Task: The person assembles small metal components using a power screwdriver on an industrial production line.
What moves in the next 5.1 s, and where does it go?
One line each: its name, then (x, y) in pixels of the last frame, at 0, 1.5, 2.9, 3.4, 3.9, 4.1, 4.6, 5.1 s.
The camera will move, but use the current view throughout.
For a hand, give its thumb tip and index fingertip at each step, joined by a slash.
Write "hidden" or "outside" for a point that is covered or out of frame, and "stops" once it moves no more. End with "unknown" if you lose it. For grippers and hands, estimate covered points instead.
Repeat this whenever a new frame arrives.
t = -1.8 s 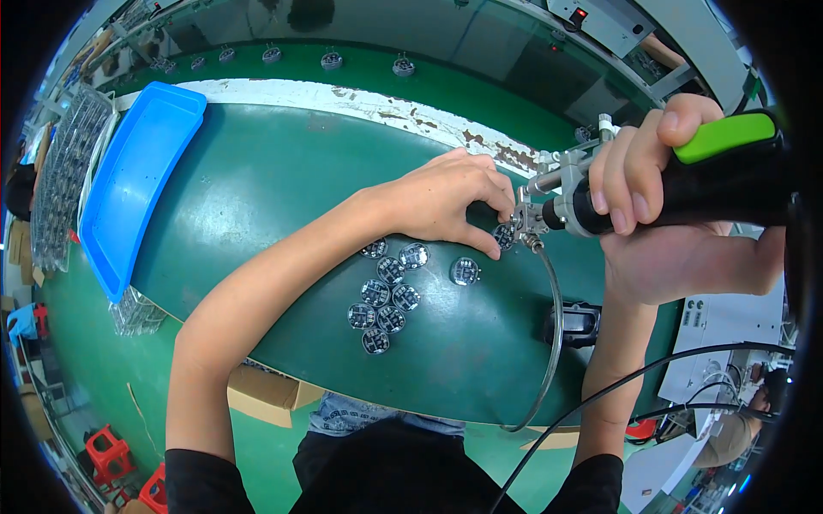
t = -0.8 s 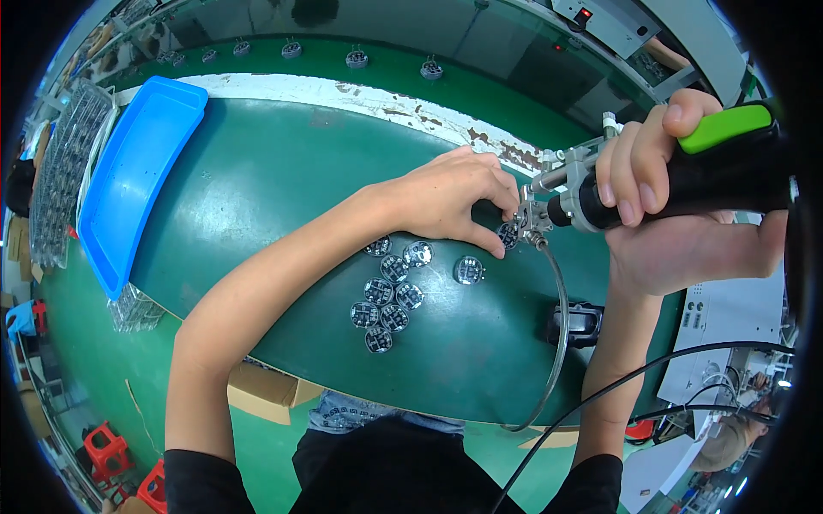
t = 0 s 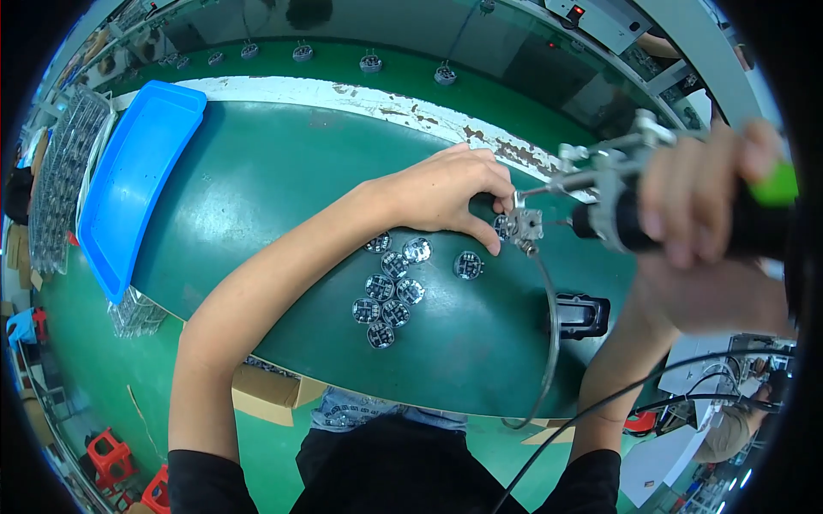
black and green power screwdriver: (701, 218) (664, 155) (709, 220) (675, 202) (661, 191) (656, 168) (682, 189) (674, 220)
small round metal component: (503, 227) (496, 223) (440, 239) stops
small round metal component: (370, 63) (370, 63) (515, 250) (503, 246) (503, 244) (502, 243) (500, 239) (498, 238)
left hand: (489, 252)/(491, 215) (486, 251)/(487, 209) (481, 259)/(502, 233) (484, 260)/(495, 228) (483, 263)/(496, 221) (485, 261)/(501, 215) (488, 261)/(499, 220) (486, 260)/(500, 225)

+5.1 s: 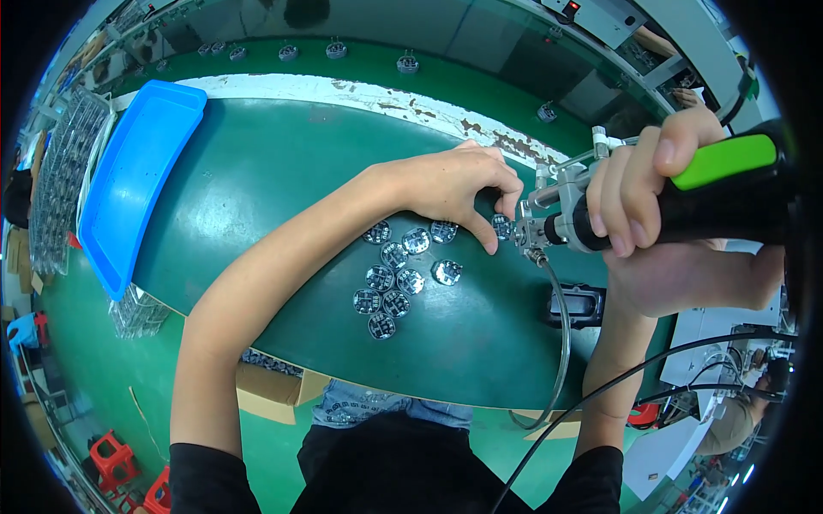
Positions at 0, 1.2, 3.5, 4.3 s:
black and green power screwdriver: (675, 203) (668, 185) (757, 183) (731, 209)
small round metal component: (502, 227) (503, 226) (458, 253) (458, 253)
small round metal component: (336, 50) (336, 50) (336, 50) (500, 177)

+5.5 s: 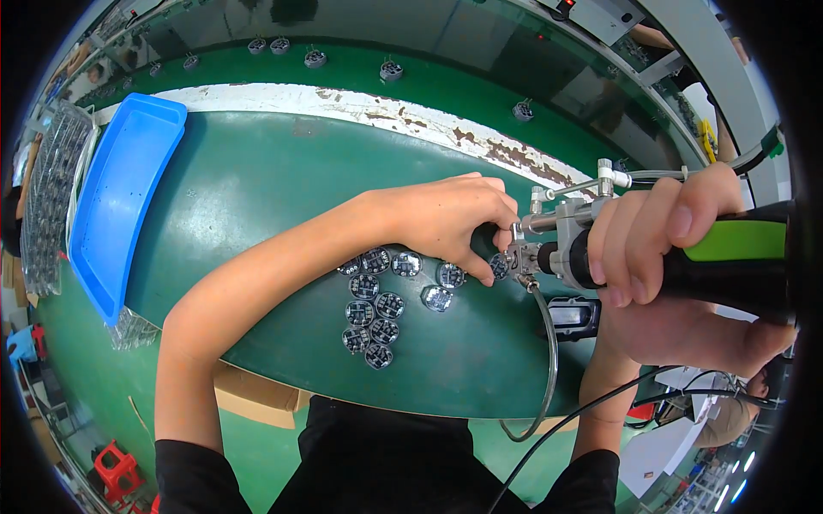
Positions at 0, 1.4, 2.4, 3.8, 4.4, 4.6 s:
black and green power screwdriver: (682, 260) (695, 270) (717, 263) (718, 254) (693, 241) (687, 231)
small round metal component: (502, 266) (498, 259) (495, 262) (428, 306) stops
small round metal component: (390, 71) (390, 71) (390, 71) (519, 284) (513, 281) (508, 279)

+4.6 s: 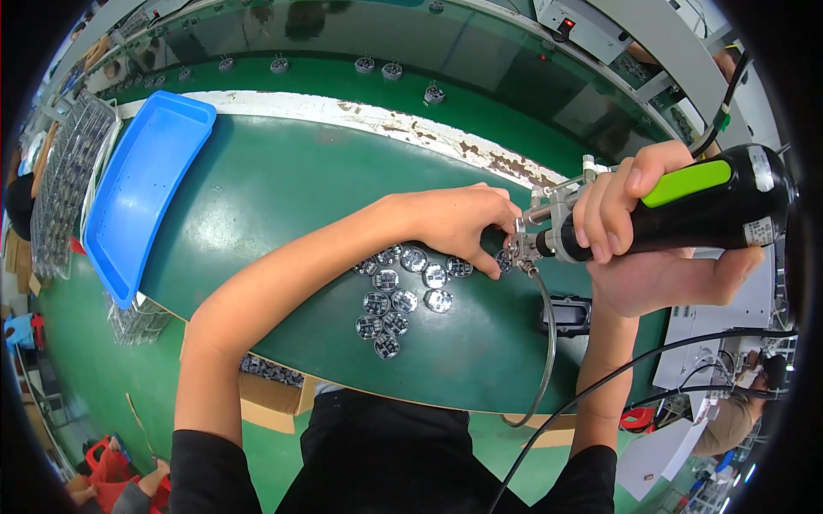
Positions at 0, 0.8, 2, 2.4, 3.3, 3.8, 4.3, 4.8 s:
black and green power screwdriver: (658, 215) (698, 260) (662, 202) (704, 252) (709, 236) (673, 221) (665, 213) (651, 185)
small round metal component: (505, 261) (509, 255) (508, 254) (464, 243) (464, 255) stops
small round metal component: (435, 94) (435, 94) (435, 94) (435, 94) (527, 227) (519, 258) stops
left hand: (493, 278)/(499, 247) (488, 270)/(495, 239) (490, 270)/(493, 237) (454, 229)/(467, 206) (506, 234)/(517, 216) (496, 273)/(503, 246) stops

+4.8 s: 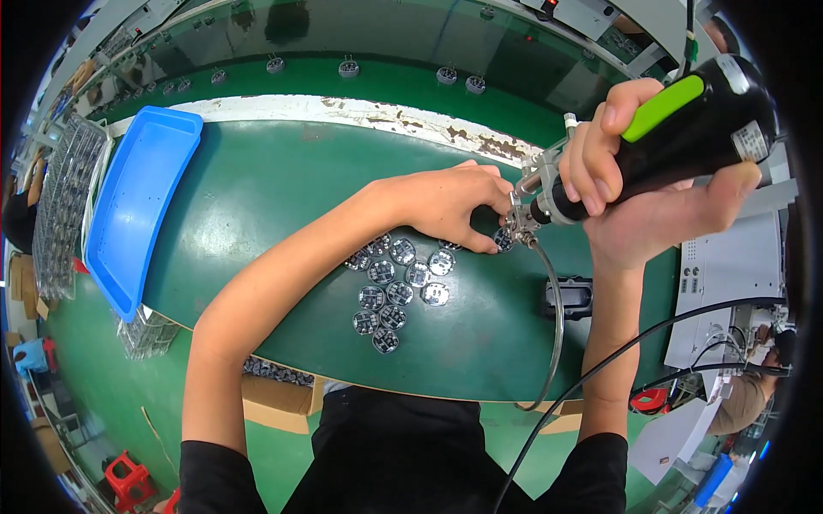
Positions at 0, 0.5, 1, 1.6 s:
black and green power screwdriver: (643, 152) (671, 173) (667, 195) (659, 186)
left hand: (490, 256)/(492, 233) (489, 250)/(489, 222) stops

